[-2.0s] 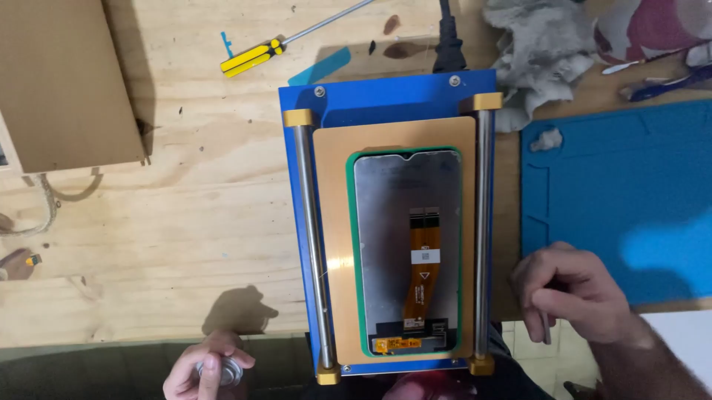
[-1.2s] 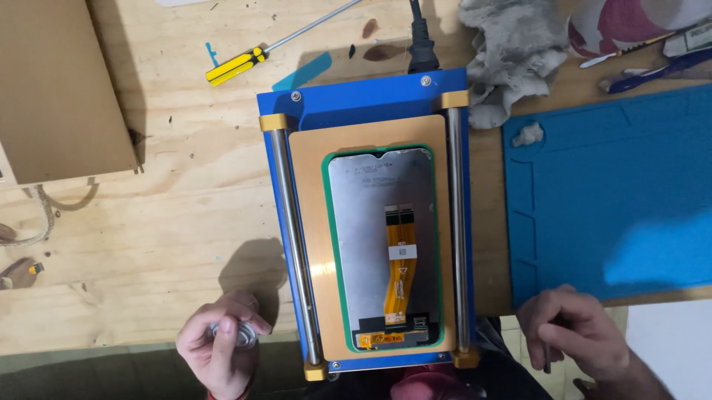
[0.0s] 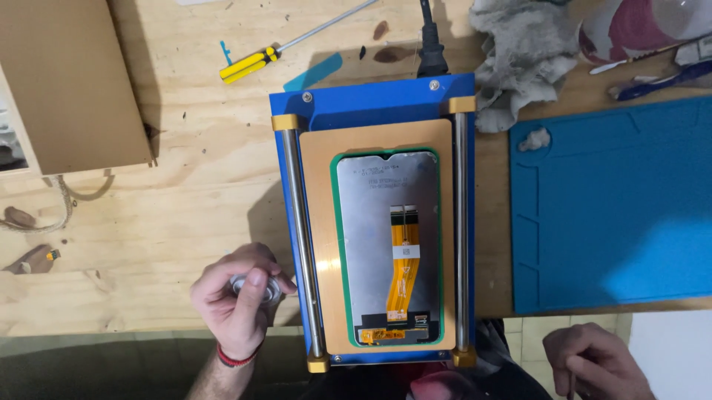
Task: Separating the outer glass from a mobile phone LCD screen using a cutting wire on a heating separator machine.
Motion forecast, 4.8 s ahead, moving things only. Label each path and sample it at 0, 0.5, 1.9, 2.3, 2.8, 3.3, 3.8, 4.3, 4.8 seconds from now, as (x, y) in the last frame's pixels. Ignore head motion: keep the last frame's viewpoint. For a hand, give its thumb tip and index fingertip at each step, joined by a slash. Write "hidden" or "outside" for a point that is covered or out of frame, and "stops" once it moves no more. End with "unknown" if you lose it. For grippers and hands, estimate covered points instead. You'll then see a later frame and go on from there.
round silver wire spool: (255, 289) (255, 281) (239, 316) (222, 333) (210, 357) (207, 373) (203, 393) outside (192, 367)
thin metal rod wire handle: (572, 383) (578, 387) (625, 338) (597, 325) (570, 309) (534, 281) (504, 276) (492, 268) (483, 272)
left hand: (259, 273)/(272, 272) (271, 265)/(279, 261) (245, 296)/(266, 301) (224, 314)/(244, 321) (211, 337)/(233, 340) (204, 357)/(230, 357) (202, 375)/(222, 374) (201, 390)/(224, 393) (197, 371)/(182, 357)
right hand: (564, 352)/(560, 366) (570, 357)/(565, 372) (621, 304)/(611, 323) (596, 291)/(593, 314) (569, 275)/(562, 294) (526, 244)/(522, 266) (491, 243)/(495, 264) (478, 239)/(481, 253) (472, 244)/(473, 258)

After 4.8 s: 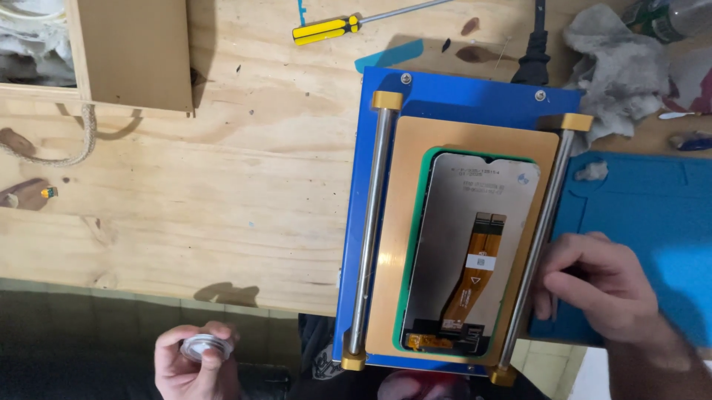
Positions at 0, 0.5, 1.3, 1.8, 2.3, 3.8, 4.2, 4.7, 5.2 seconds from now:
round silver wire spool: (205, 348) (240, 329) (275, 294) (292, 273) (307, 267) (321, 290) (309, 310) (292, 333) (270, 356)
thin metal rod wire handle: (554, 304) (568, 322) (581, 351) (585, 365) (590, 376) (639, 378) (635, 361) (624, 347) (603, 323)
left hand: (212, 353)/(194, 335) (227, 335)/(233, 316) (278, 296)/(262, 291) (293, 270)/(312, 264) (324, 257)/(322, 255) (340, 268)/(355, 283) (326, 290)/(340, 303) (300, 311)/(324, 319) (276, 334)/(302, 344)
right hand: (548, 275)/(540, 288) (559, 291)/(552, 309) (578, 319)/(568, 335) (587, 329)/(577, 345) (591, 345)/(580, 357) (646, 341)/(632, 358) (641, 324)/(634, 345) (624, 307)/(617, 334) (604, 297)/(595, 311)

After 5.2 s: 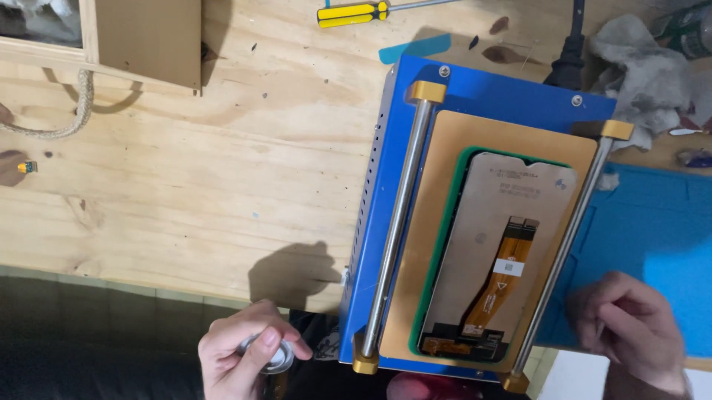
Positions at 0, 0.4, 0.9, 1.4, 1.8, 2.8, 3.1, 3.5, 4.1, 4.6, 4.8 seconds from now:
round silver wire spool: (268, 353) (247, 369) (232, 384) (234, 375) (235, 339) (257, 315) (275, 306) (290, 285) (317, 271) (320, 264) (327, 273)
thin metal rod wire handle: (600, 330) (585, 326) (573, 316) (563, 312) (552, 319) (574, 362) (568, 377) (562, 388) (572, 399) outside outside
left hand: (277, 331)/(301, 341) (254, 349)/(278, 355) (238, 364)/(261, 370) (236, 356)/(263, 364) (221, 324)/(248, 329) (241, 299)/(266, 303) (263, 289)/(285, 297) (279, 280)/(292, 272) (318, 265)/(306, 253) (332, 257)/(330, 248) (345, 254)/(342, 263)
right hand: (602, 305)/(592, 318) (584, 298)/(575, 316) (570, 284)/(562, 298) (559, 282)/(552, 296) (559, 291)/(553, 307) (568, 334)/(554, 346) (564, 349)/(552, 361) (556, 366)/(547, 378) (566, 376)/(554, 387) (560, 387)/(547, 399) (566, 392)/outside

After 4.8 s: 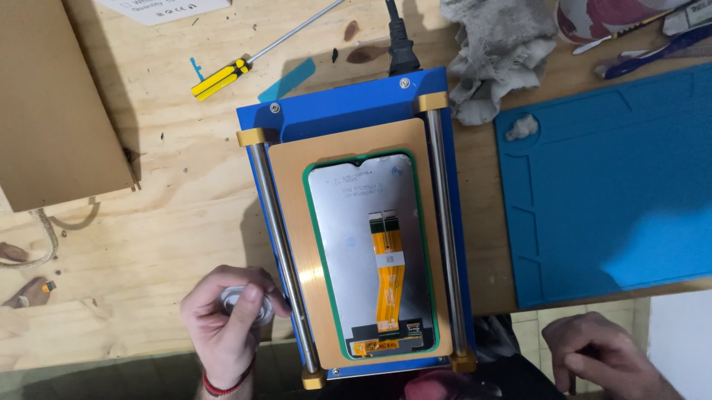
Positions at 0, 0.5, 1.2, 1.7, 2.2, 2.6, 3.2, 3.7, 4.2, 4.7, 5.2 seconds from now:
round silver wire spool: (247, 307) (250, 316) (244, 344) (237, 372) (229, 398) outside outside outside (190, 381) (215, 356) (200, 345)
thin metal rod wire handle: (572, 380) (588, 388) (625, 334) (611, 303) (588, 290) (549, 291) (510, 286) (475, 290) (474, 299) (491, 310) (503, 321)
left hand: (256, 286)/(268, 292) (246, 294)/(273, 300) (249, 319)/(274, 327) (241, 349)/(269, 355) (231, 376)/(260, 384) (220, 399)/outside outside (184, 399)/(211, 388) (195, 372)/(168, 370) (213, 350)/(203, 333) (214, 353)/(199, 325)
right hand: (559, 351)/(552, 368) (575, 353)/(568, 373) (620, 293)/(617, 319) (608, 271)/(591, 274) (580, 263)/(565, 266) (546, 263)/(538, 273) (504, 256)/(504, 267) (469, 267)/(474, 279) (462, 277)/(465, 294) (477, 286)/(477, 305) (490, 297)/(490, 318)

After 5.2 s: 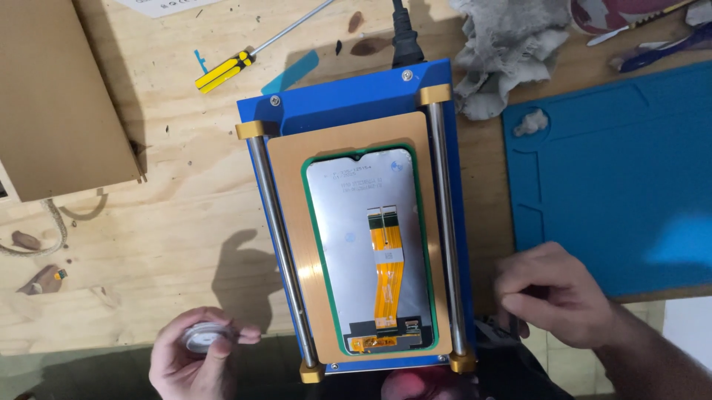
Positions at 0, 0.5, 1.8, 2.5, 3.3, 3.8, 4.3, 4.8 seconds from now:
round silver wire spool: (209, 338) (256, 318) (249, 299) (246, 307) (236, 353) (231, 374) (230, 399) outside
thin metal rod wire handle: (513, 323) (527, 343) (548, 379) (574, 379) (610, 323) (581, 314) (552, 308) (533, 298)
left hand: (223, 345)/(209, 317) (262, 317)/(237, 309) (255, 284)/(265, 281) (248, 286)/(269, 292) (244, 328)/(273, 338) (237, 350)/(270, 365) (233, 378)/(264, 386) outside
right hand: (500, 299)/(500, 320) (514, 317)/(512, 340) (544, 354)/(536, 368) (576, 343)/(561, 365) (607, 296)/(598, 310) (580, 278)/(576, 298) (546, 273)/(546, 292) (531, 262)/(531, 278)

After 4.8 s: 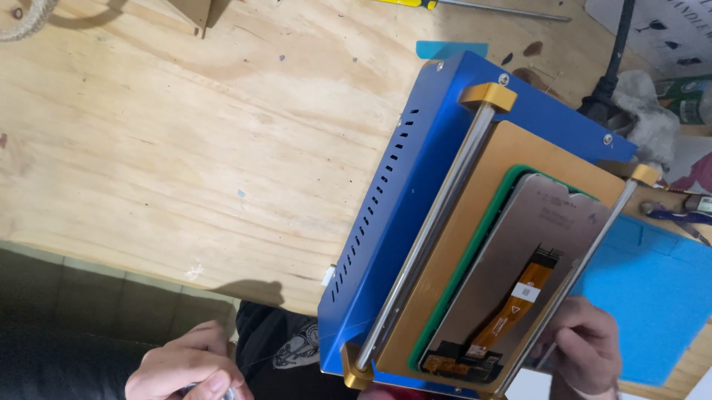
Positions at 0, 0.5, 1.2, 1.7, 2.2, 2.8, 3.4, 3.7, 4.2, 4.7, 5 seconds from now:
round silver wire spool: (222, 393) (194, 355) (165, 317) (227, 305) (278, 291) (326, 315) (307, 268) (337, 279) (330, 284) (339, 291) (340, 310)
thin metal rod wire handle: (546, 356) (542, 342) (542, 354) (542, 364) (539, 383) outside outside outside outside outside outside
left hand: (229, 376)/(247, 390) (216, 399)/outside (146, 307)/(163, 289) (232, 303)/(198, 283) (285, 296)/(262, 257) (324, 324)/(329, 301) (313, 261)/(309, 244) (351, 274)/(349, 266) (353, 266)/(342, 269) (355, 266)/(351, 275) (357, 286)/(364, 288)
right hand: (564, 327)/(544, 337) (559, 319)/(542, 324) (543, 324)/(532, 335) (551, 342)/(533, 353) (542, 359)/(529, 371) (543, 378)/(523, 390) (537, 390)/outside (532, 396)/outside outside (536, 398)/outside (534, 387)/outside

